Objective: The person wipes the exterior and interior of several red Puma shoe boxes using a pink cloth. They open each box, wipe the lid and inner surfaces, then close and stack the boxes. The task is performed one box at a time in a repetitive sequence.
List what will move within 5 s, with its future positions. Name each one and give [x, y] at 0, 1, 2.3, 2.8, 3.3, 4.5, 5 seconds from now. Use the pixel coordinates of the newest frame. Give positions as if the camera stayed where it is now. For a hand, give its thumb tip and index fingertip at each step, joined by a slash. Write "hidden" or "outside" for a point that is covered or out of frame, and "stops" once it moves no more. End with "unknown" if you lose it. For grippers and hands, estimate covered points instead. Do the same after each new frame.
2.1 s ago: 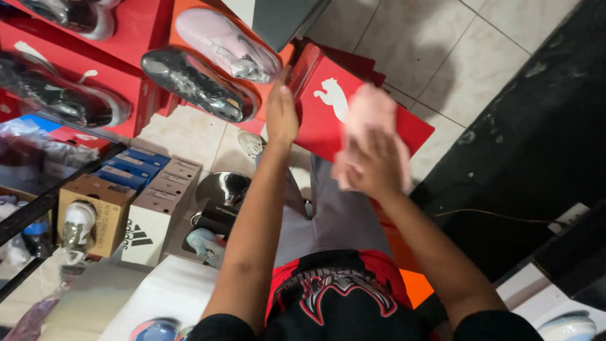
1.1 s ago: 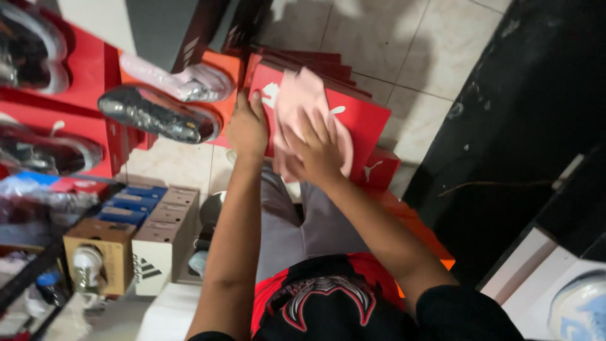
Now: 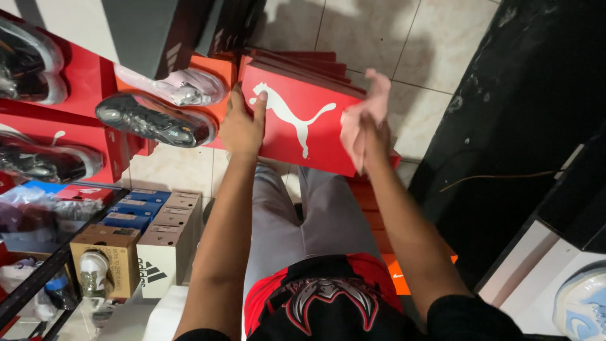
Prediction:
pink cloth: [364, 118] [262, 95] [245, 125] [283, 165] [245, 139] [352, 192] [296, 133]
red Puma shoe box with white logo: [303, 121] [321, 119] [313, 119] [306, 122] [306, 118] [308, 123] [272, 114]
left hand: [265, 94]/[240, 85] [294, 121]/[293, 96] [238, 134]/[232, 127] [253, 151]/[256, 141] [224, 137]/[220, 121] [342, 170]/[332, 167] [314, 166]/[298, 140]
right hand: [363, 116]/[368, 115] [313, 112]/[332, 79] [310, 118]/[332, 86] [306, 119]/[329, 86] [310, 115]/[331, 85] [309, 119]/[330, 88] [343, 121]/[342, 94]

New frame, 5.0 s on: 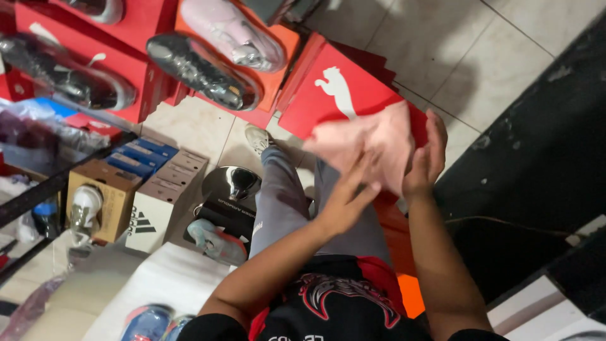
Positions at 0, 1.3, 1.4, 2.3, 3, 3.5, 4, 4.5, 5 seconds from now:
pink cloth: [371, 142] [407, 143] [425, 144] [439, 97] [400, 153] [427, 156] [359, 153] [377, 177] [442, 104]
red Puma shoe box with white logo: [350, 109] [366, 112] [363, 114] [366, 118] [367, 120] [376, 117] [375, 103] [383, 117] [392, 124]
left hand: [376, 183]/[370, 149] [310, 87]/[299, 74] [311, 86]/[300, 79] [321, 100]/[302, 88] [323, 97]/[312, 92] [317, 93]/[311, 88] [313, 92]/[303, 65] [319, 114]/[310, 82] [296, 103]/[323, 71]
right hand: [424, 148]/[433, 118] [356, 155]/[358, 137] [386, 154]/[402, 139] [432, 101]/[438, 105] [362, 157]/[367, 139] [386, 156]/[398, 144] [399, 143]/[395, 132] [409, 175]/[365, 165] [379, 98]/[374, 84]

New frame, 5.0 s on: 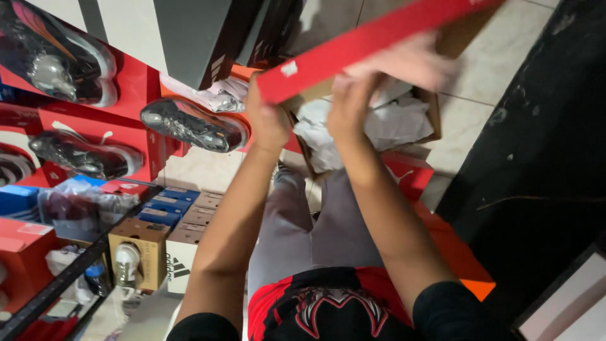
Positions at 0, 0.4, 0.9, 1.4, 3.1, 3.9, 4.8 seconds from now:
pink cloth: [407, 64] [369, 33] [350, 26] [298, 77] [285, 112] [331, 55] [362, 33]
red Puma shoe box with white logo: [365, 99] [345, 93] [328, 87] [325, 92] [333, 94] [326, 103] [326, 102]
left hand: [265, 112]/[285, 81] [234, 70]/[264, 59] [213, 72]/[238, 64] [204, 78]/[224, 98] [218, 84]/[240, 73] [222, 83]/[247, 74] [219, 81]/[243, 70]
right hand: [345, 84]/[340, 77] [377, 44]/[398, 20] [325, 38]/[357, 8] [275, 113]/[286, 82] [285, 138]/[265, 132] [333, 79]/[329, 49] [358, 64]/[361, 46]

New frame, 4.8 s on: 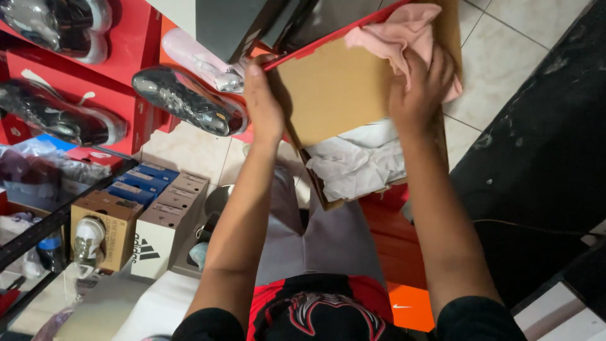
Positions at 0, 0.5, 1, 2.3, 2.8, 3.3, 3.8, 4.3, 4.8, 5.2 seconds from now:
pink cloth: [405, 40] [472, 204] [423, 143] [561, 205] [509, 182] [479, 186] [500, 172] [507, 170] [495, 173] [431, 167]
red Puma shoe box with white logo: [358, 109] [362, 138] [350, 143] [489, 189] [455, 176] [446, 180] [459, 174] [463, 173] [459, 176] [447, 171]
left hand: [247, 68]/[272, 58] [243, 170]/[260, 134] [307, 152]/[289, 133] [470, 187]/[454, 171] [420, 176]/[423, 172] [435, 174]/[431, 164] [436, 173]/[432, 167] [438, 170]/[432, 166] [439, 169]/[444, 150] [343, 176]/[340, 173]
right hand: [394, 72]/[401, 53] [493, 174]/[448, 181] [422, 156]/[439, 155] [556, 206]/[553, 205] [506, 183]/[507, 182] [481, 191]/[479, 192] [502, 177]/[519, 167] [510, 173]/[524, 163] [499, 174]/[511, 167] [437, 172]/[438, 167]

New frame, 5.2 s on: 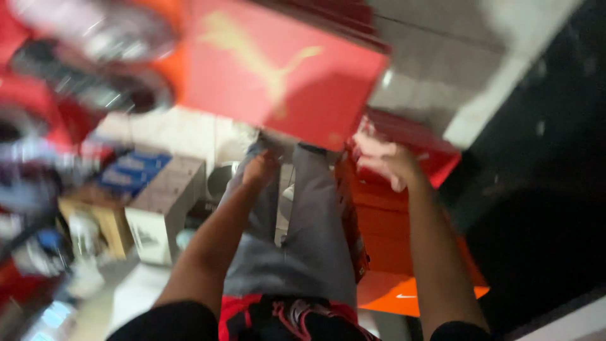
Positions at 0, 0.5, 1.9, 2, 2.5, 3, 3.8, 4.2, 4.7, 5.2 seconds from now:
pink cloth: [376, 152] [306, 158] [331, 97] [330, 94] [314, 103] [258, 168] [409, 88] outside outside outside
red Puma shoe box with white logo: hidden [204, 77] [269, 84] [272, 81] [246, 103] [135, 177] [346, 44] outside outside outside
left hand: [277, 162]/[276, 158] [236, 150]/[236, 144] [271, 74]/[252, 62] [275, 73]/[259, 61] [246, 99]/[241, 95] [133, 167]/[130, 165] [301, 30]/[284, 16] outside outside outside
right hand: [381, 159]/[385, 152] [304, 159]/[312, 147] [328, 91]/[330, 94] [326, 86]/[328, 88] [308, 96]/[314, 94] [248, 155]/[263, 143] [427, 63]/[442, 59] outside outside outside

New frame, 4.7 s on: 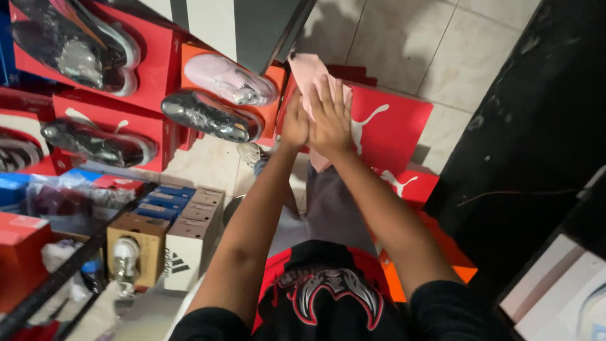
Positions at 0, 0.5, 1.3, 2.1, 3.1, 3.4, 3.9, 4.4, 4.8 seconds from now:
pink cloth: [317, 90] [342, 105] [327, 94] [331, 99] [401, 123] [332, 98] [379, 114] [388, 106] [355, 109]
red Puma shoe box with white logo: [365, 128] [369, 119] [355, 131] [352, 129] [345, 125] [346, 130] [348, 120] [373, 111] [394, 103]
left hand: [300, 100]/[302, 85] [307, 96]/[297, 79] [305, 92]/[294, 81] [301, 95]/[291, 83] [297, 94]/[286, 81] [297, 91]/[287, 79] [295, 89]/[287, 77] [293, 87]/[297, 70] [323, 87]/[320, 65]
right hand: [308, 114]/[309, 87] [335, 69]/[343, 68] [306, 82]/[299, 66] [317, 99]/[304, 71] [389, 122]/[380, 95] [314, 99]/[302, 68] [375, 113]/[379, 79] [362, 130]/[369, 103] [337, 129]/[333, 106]

